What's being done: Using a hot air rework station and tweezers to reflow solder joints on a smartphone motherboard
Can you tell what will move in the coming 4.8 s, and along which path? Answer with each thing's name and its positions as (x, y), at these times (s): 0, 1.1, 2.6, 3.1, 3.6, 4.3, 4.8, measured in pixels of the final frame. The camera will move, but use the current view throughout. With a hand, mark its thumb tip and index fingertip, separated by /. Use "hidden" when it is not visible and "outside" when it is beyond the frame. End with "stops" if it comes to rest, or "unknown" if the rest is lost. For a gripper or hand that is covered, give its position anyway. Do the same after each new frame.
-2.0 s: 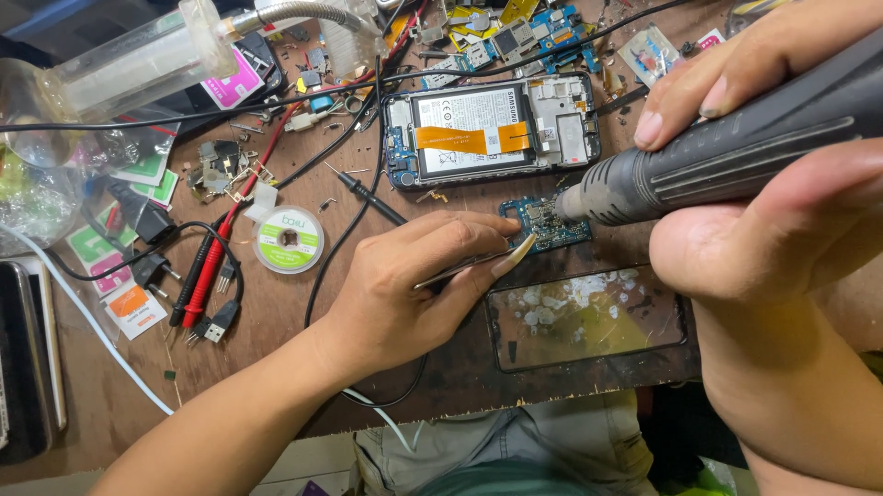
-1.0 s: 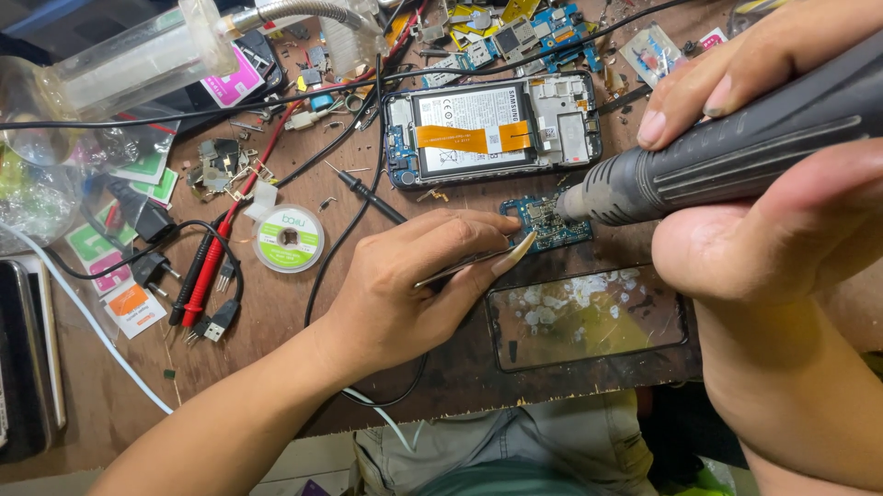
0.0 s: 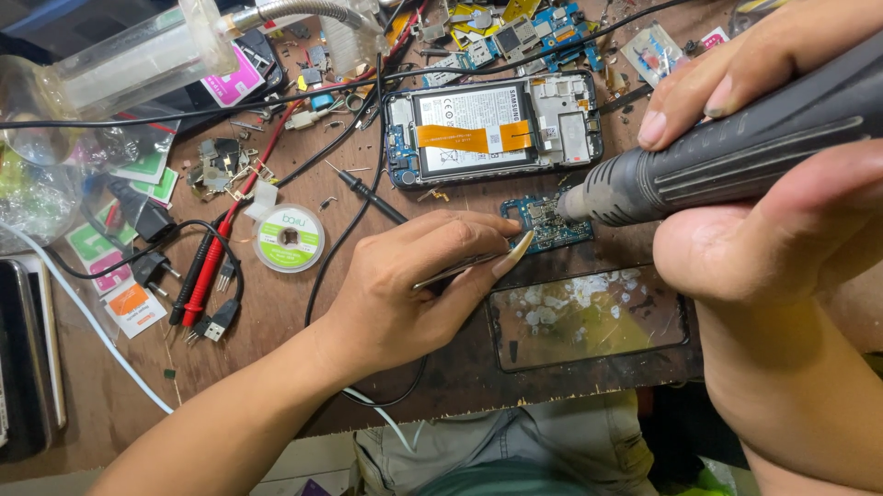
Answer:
black hot air gun: (740, 154) (740, 155) (722, 162) (744, 156) (753, 147) (746, 154) (748, 152)
right hand: (873, 164)/(734, 105) (873, 165)/(734, 105) (846, 174)/(717, 111) (860, 172)/(711, 108) (865, 146)/(723, 123) (875, 168)/(718, 109) outside/(726, 114)

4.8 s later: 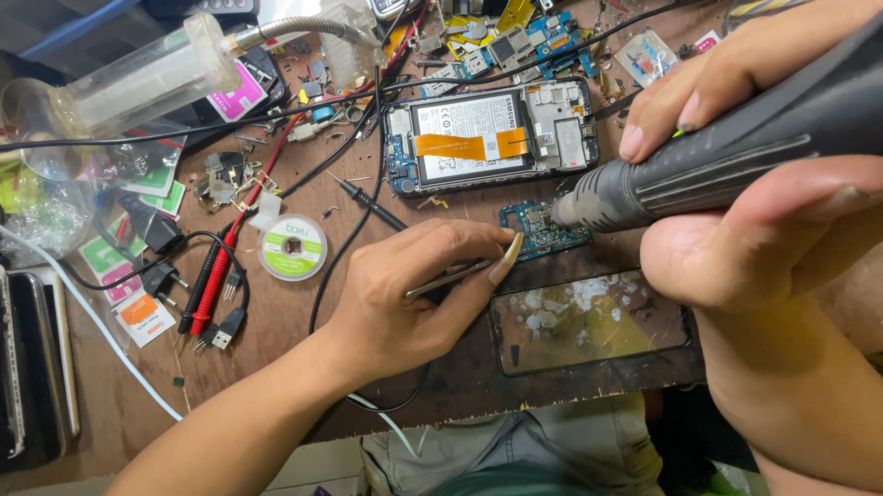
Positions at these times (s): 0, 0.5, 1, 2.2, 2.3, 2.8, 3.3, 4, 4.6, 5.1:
right hand: (859, 194)/(711, 121) (839, 196)/(706, 119) (854, 191)/(709, 116) (854, 203)/(710, 116) (844, 213)/(708, 119) (844, 207)/(708, 116) (844, 204)/(705, 116) (843, 190)/(705, 117) (849, 179)/(719, 112) (854, 188)/(716, 112)

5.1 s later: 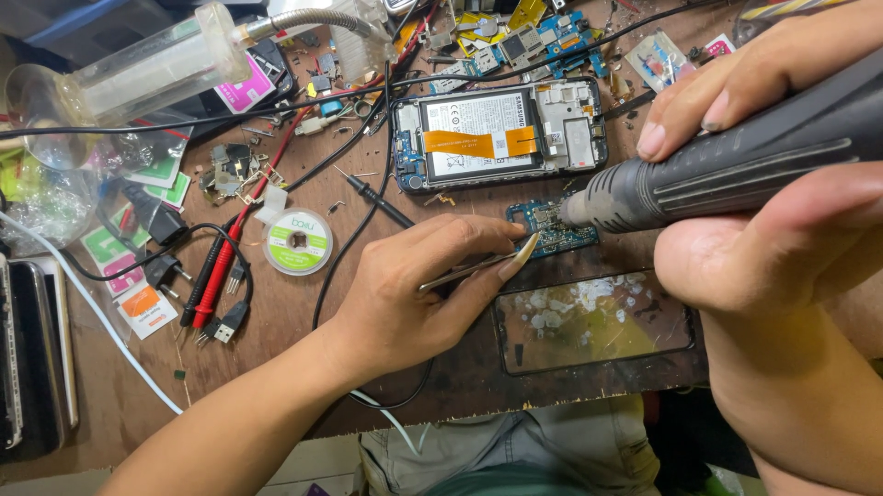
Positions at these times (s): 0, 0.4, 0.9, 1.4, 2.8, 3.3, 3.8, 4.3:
right hand: (882, 189)/(732, 114) outside/(734, 117) (881, 191)/(732, 115) outside/(735, 116) (882, 197)/(729, 122) (876, 205)/(732, 128) (874, 211)/(725, 125) unknown

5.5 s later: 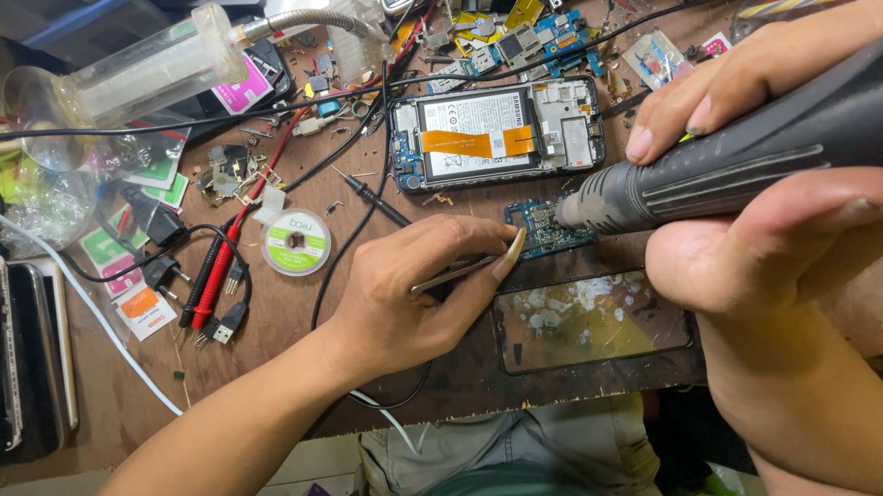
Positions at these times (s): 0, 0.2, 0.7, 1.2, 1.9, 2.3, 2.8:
right hand: (869, 210)/(718, 121) (875, 205)/(719, 118) (867, 202)/(718, 123) (856, 199)/(719, 115) (850, 212)/(716, 120) (844, 206)/(714, 122) (856, 203)/(720, 113)

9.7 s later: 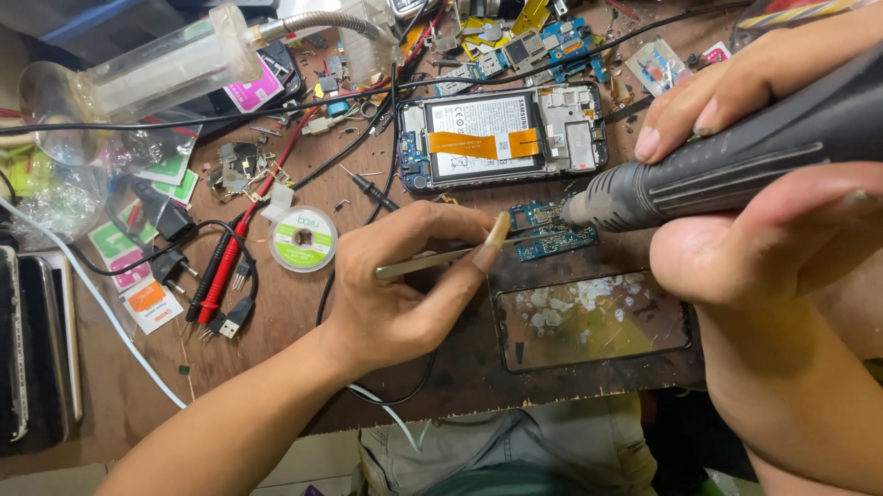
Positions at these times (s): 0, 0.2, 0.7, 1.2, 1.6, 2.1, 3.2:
black hot air gun: (741, 161) (765, 151) (788, 154) (792, 153) (791, 154) (814, 141) (797, 156)
metal tweezers: (453, 256) (443, 250) (435, 224) (447, 234) (457, 243) (455, 243) (460, 259)
left hand: (489, 244)/(490, 235) (473, 238)/(471, 228) (450, 217)/(457, 203) (482, 231)/(466, 215) (494, 240)/(480, 227) (489, 233)/(484, 234) (499, 250)/(489, 238)
right hand: (862, 185)/(723, 125) (868, 159)/(723, 120) outside/(733, 122) outside/(726, 126) (868, 177)/(748, 126) (858, 171)/(728, 134) (878, 164)/(729, 128)

